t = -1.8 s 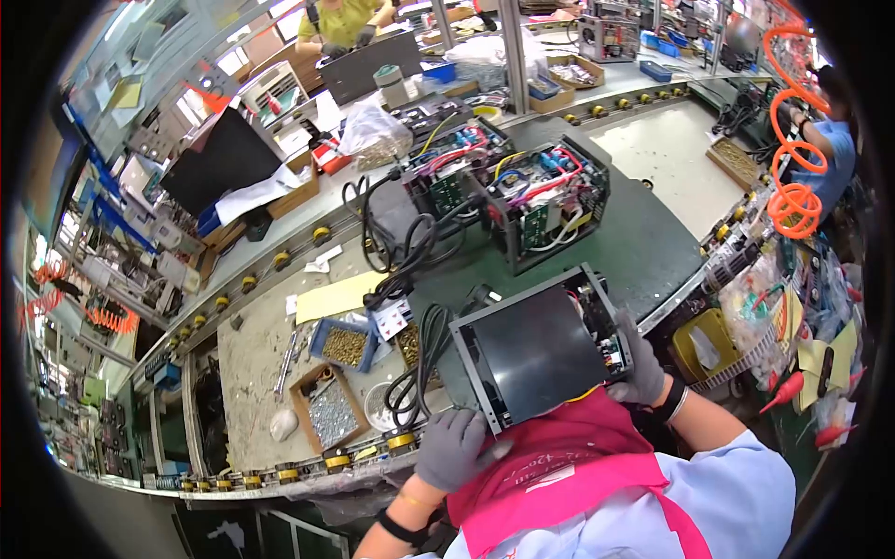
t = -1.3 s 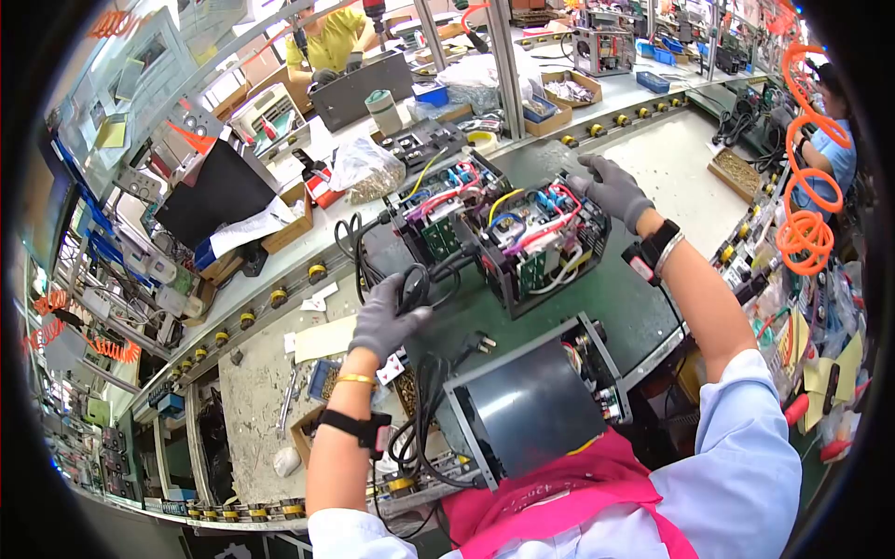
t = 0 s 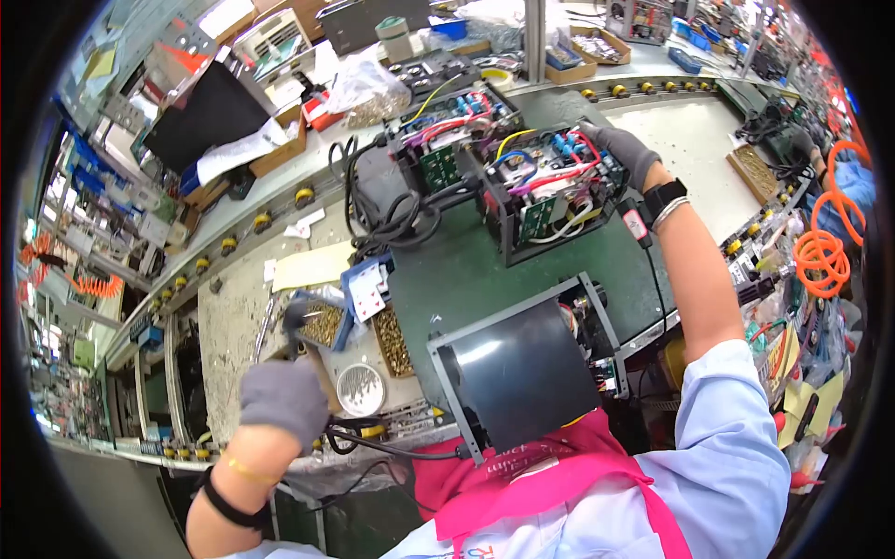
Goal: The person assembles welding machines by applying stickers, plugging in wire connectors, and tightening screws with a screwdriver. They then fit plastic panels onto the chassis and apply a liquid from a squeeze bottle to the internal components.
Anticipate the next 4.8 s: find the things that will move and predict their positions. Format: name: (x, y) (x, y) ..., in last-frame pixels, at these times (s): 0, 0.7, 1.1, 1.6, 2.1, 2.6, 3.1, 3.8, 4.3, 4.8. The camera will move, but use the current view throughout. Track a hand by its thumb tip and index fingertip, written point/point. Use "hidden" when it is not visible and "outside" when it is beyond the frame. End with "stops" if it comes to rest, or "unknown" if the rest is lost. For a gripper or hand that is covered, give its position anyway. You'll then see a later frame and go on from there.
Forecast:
open welding machine chassis: (550, 191) (549, 184) (547, 191) (502, 208) (467, 253) stops
black power cord: (333, 419) (366, 452) (379, 463) (379, 463) (379, 463) (379, 463) hidden hidden hidden hidden
left hand: (314, 395)/(306, 396) (451, 193)/(430, 172) (502, 171)/(464, 171) (444, 226)/(415, 175) (437, 333)/(418, 283) (356, 205)/(344, 180) (381, 121)/(377, 133) (420, 131)/(407, 105) (398, 154)/(388, 130) (393, 160)/(385, 131)
right hand: (579, 124)/(578, 139) (584, 127)/(570, 135) (583, 125)/(565, 140) (566, 178)/(544, 176) (549, 239)/(531, 214) (544, 151)/(547, 144) (464, 102)/(478, 108) (508, 138)/(526, 121) (493, 137)/(510, 96) (492, 152)/(506, 116)

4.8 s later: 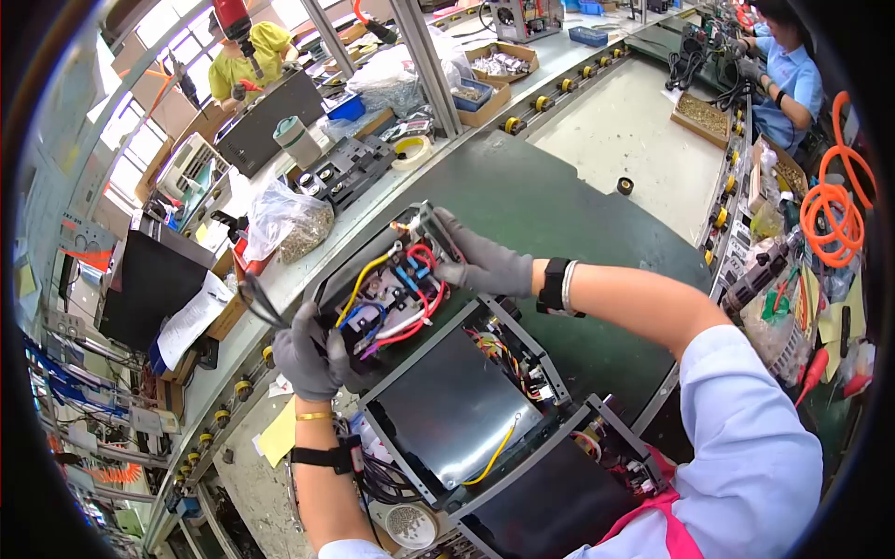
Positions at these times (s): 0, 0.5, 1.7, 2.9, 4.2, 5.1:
open welding machine chassis: (385, 291) (376, 280) (378, 264) (389, 268) stops
red squeeze bottle: (814, 373) (814, 373) (814, 373) (814, 373) (827, 367) (805, 358)
left hand: (334, 329)/(310, 302) (360, 348)/(330, 321) (354, 346)/(331, 298) (508, 440)/(478, 404) (634, 497)/(629, 455) (369, 338)/(329, 297)
right hand: (438, 273)/(438, 211) (438, 303)/(434, 223) (435, 268)/(409, 234) (517, 363)/(468, 289) (820, 332)/(825, 313) (824, 392)/(840, 318)

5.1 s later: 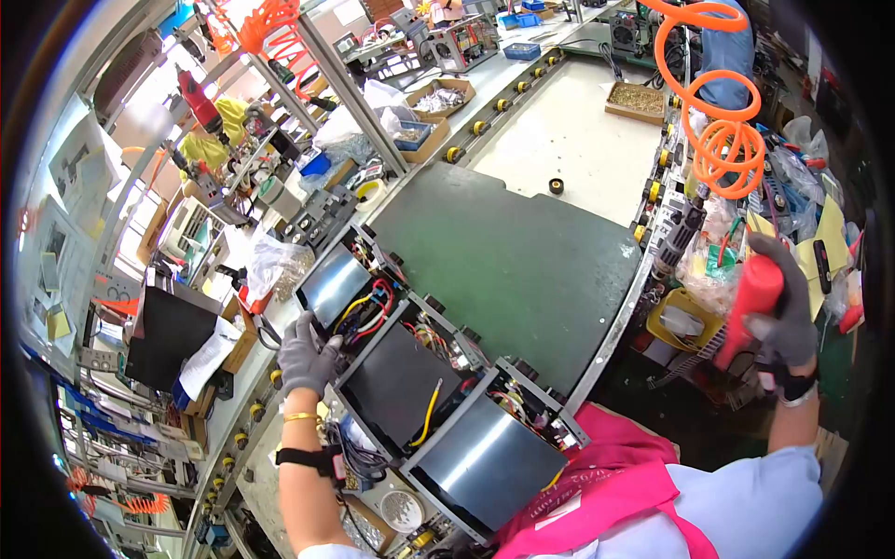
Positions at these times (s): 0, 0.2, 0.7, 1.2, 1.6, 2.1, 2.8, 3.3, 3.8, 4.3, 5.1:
open welding machine chassis: (350, 286) (350, 288) (343, 311) (342, 313) (344, 314) (343, 317) (345, 314) (344, 314) (345, 314) (346, 310) (331, 301)
red squeeze bottle: (752, 300) (589, 194) (409, 202) (342, 235) (329, 240) (322, 230) (363, 222) (374, 240) (388, 233) (425, 216) (437, 292)
left hand: (337, 341)/(306, 313) (344, 335)/(303, 307) (322, 365)/(299, 324) (327, 359)/(297, 319) stops
right hand: (756, 326)/(757, 245) (600, 223)/(611, 148) (401, 213)/(409, 176) (342, 246)/(336, 217) (337, 250)/(325, 224) (337, 241)/(331, 212) (363, 233)/(375, 208) (370, 246)/(378, 218) (379, 234)/(393, 207) (432, 199)/(431, 206) (453, 283)/(462, 248)

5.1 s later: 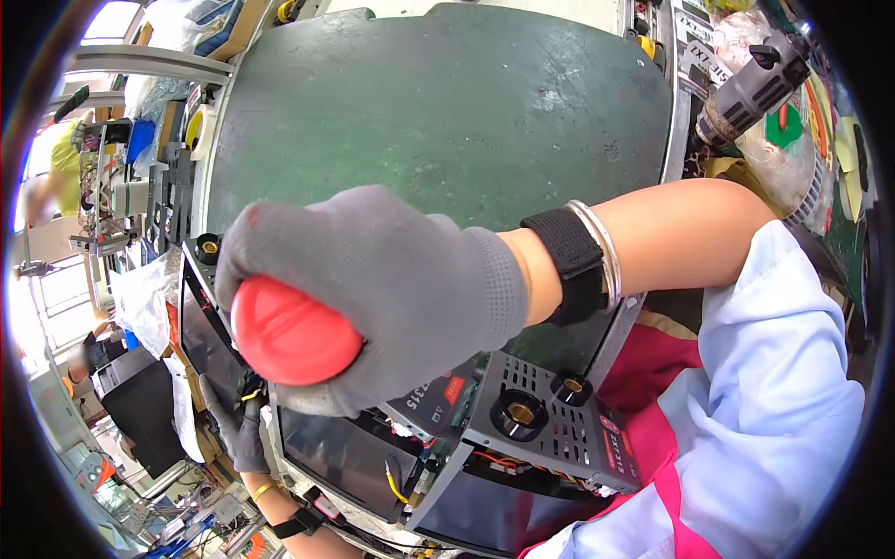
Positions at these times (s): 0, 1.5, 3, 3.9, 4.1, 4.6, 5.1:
open welding machine chassis: (213, 328) (195, 326) (233, 324) (227, 341) (226, 339) (232, 329) (229, 330)
red squeeze bottle: (294, 330) (295, 341) (286, 546) (168, 411) (168, 406) (215, 429) (469, 519)
right hand: (288, 387)/(258, 276) (287, 389)/(274, 277) (306, 517)/(196, 533) (189, 422)/(129, 392) (186, 417)/(127, 386) (185, 457)/(87, 303) (491, 522)/(431, 496)

